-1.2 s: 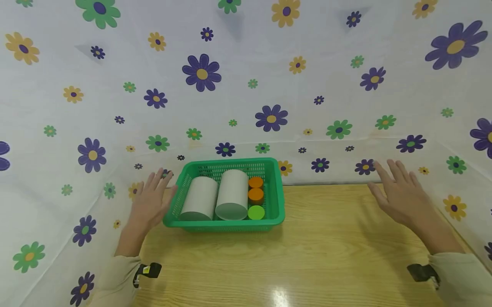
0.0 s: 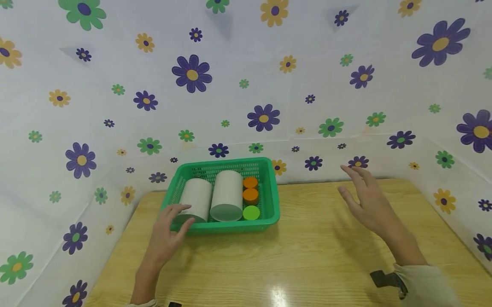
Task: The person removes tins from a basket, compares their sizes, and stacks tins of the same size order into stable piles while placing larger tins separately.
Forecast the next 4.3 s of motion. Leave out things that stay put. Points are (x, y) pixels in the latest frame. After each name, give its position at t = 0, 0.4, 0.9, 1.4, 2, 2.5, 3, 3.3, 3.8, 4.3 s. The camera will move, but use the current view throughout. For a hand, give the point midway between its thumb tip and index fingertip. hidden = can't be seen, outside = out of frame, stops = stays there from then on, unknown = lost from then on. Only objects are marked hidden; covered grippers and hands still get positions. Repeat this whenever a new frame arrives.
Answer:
left hand: (195, 210) (199, 220) (203, 223) stops
right hand: (340, 176) (323, 176) (300, 181) (279, 187) (263, 193) (251, 201) (247, 205) (246, 209) stops

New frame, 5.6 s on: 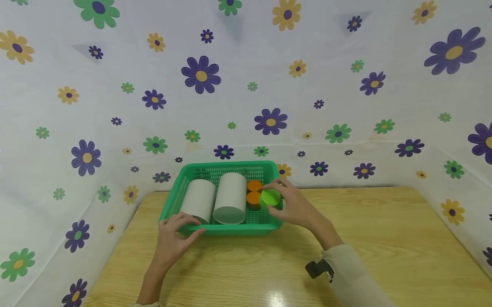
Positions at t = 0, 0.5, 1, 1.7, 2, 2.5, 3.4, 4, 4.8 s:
small green tin: (270, 199) (284, 193) (305, 193) (318, 195) (319, 198) (318, 204) stops
right hand: (266, 197) (280, 193) (301, 193) (315, 194) (316, 196) (316, 201) (314, 204) (316, 199) (305, 191)

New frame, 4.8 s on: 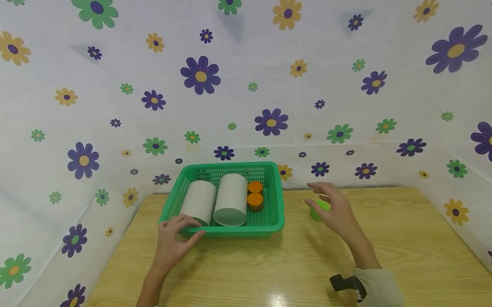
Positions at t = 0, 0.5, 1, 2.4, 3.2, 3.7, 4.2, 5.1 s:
small orange tin: (255, 201) (255, 201) (255, 201) (251, 199) (251, 202) (253, 200) (258, 199) (271, 197)
right hand: (307, 192) (284, 193) (267, 191) (249, 199) (250, 202) (251, 200) (254, 199) (266, 196)

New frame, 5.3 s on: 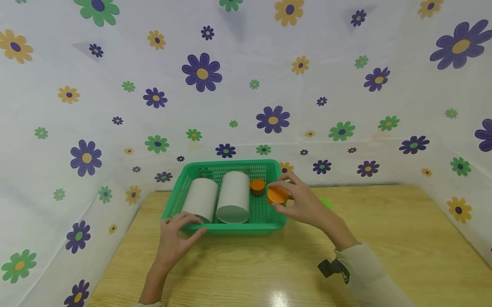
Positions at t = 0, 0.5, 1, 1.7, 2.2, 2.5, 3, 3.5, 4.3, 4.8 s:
small orange tin: (278, 195) (289, 196) (300, 193) (315, 189) (323, 188) (325, 188) (327, 189) (325, 195) (324, 198) (324, 199)
right hand: (272, 196) (283, 195) (295, 193) (310, 189) (318, 188) (321, 188) (324, 189) (323, 193) (321, 196) (321, 197)

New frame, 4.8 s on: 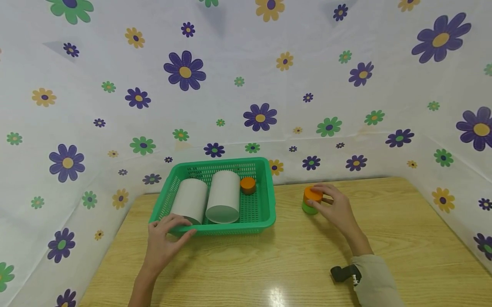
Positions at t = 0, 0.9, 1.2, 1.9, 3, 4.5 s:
right hand: (310, 194) (310, 191) (309, 189) (304, 189) (276, 190) (249, 182)

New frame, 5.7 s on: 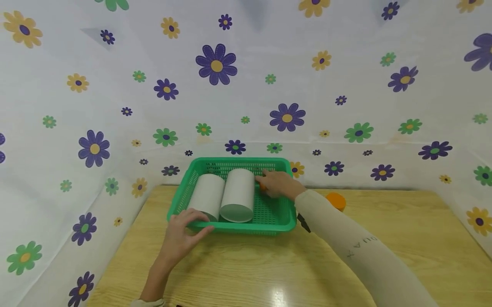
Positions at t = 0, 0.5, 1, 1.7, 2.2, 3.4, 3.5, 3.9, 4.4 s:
small orange tin: (263, 186) (265, 187) (269, 185) (284, 181) (295, 183) (319, 195) (320, 195) (329, 192) (338, 190)
right hand: (260, 184) (263, 188) (267, 187) (278, 182) (289, 183) (310, 193) (313, 192) (323, 190) (332, 188)

